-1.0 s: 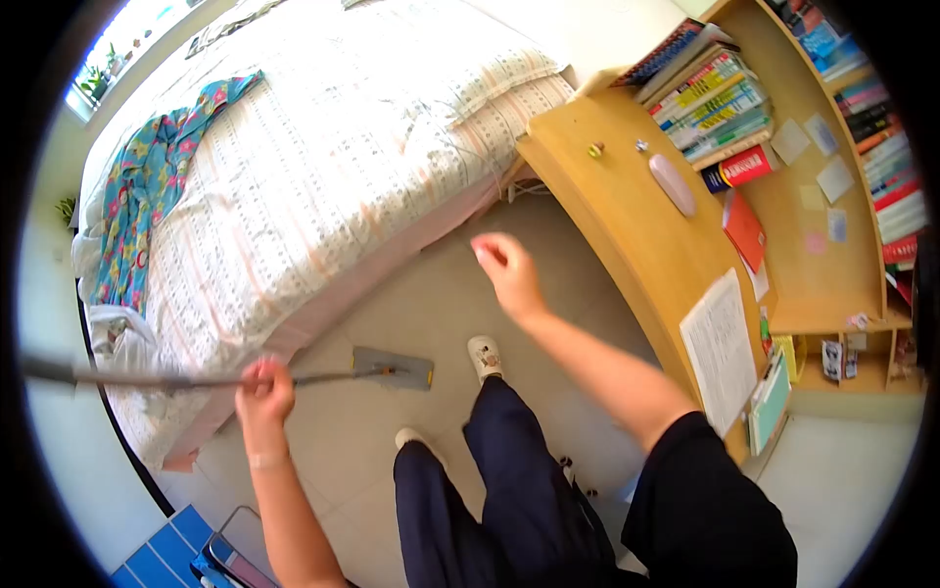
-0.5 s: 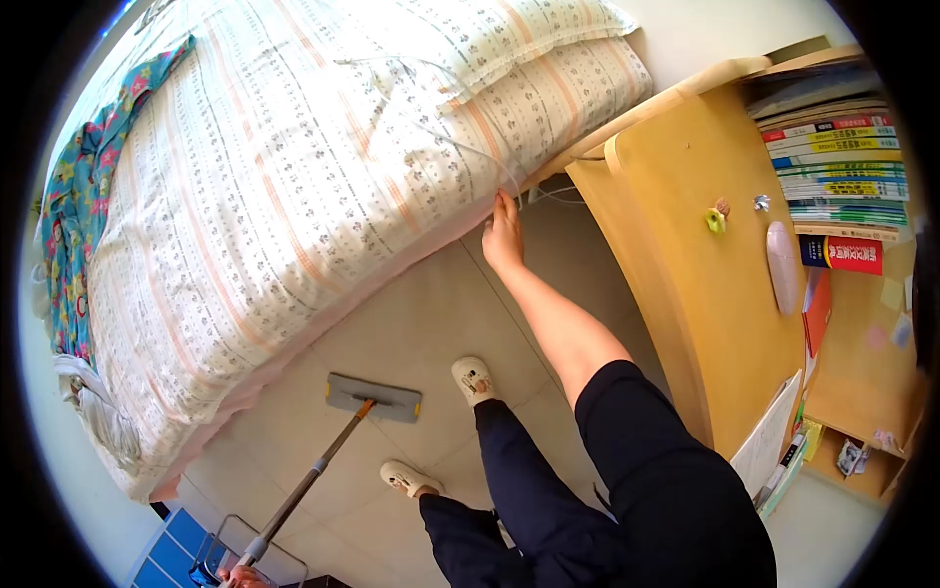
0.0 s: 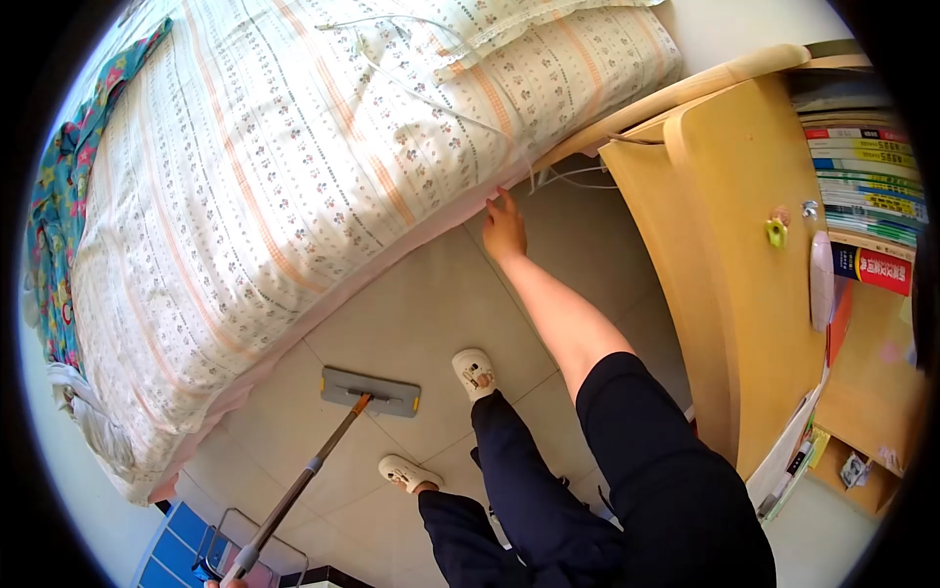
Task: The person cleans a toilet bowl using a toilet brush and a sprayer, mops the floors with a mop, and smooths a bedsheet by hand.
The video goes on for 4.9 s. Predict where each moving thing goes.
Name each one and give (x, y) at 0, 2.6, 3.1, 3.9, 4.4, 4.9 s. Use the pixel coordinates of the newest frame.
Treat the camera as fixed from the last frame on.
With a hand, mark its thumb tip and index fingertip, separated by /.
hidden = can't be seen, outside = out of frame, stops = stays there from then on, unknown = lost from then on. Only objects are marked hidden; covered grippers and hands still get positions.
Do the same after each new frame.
flat mop with gray head: (314, 465) (249, 472) (255, 503) (259, 521) (262, 535) (220, 557)
left hand: outside (177, 555)/(166, 551) (163, 569)/(174, 570) (179, 584)/(185, 579) outside outside
right hand: (493, 220)/(490, 200) (589, 372)/(561, 362) (599, 452)/(597, 435) (593, 496)/(609, 458) (716, 544)/(652, 557) (574, 483)/(571, 456)

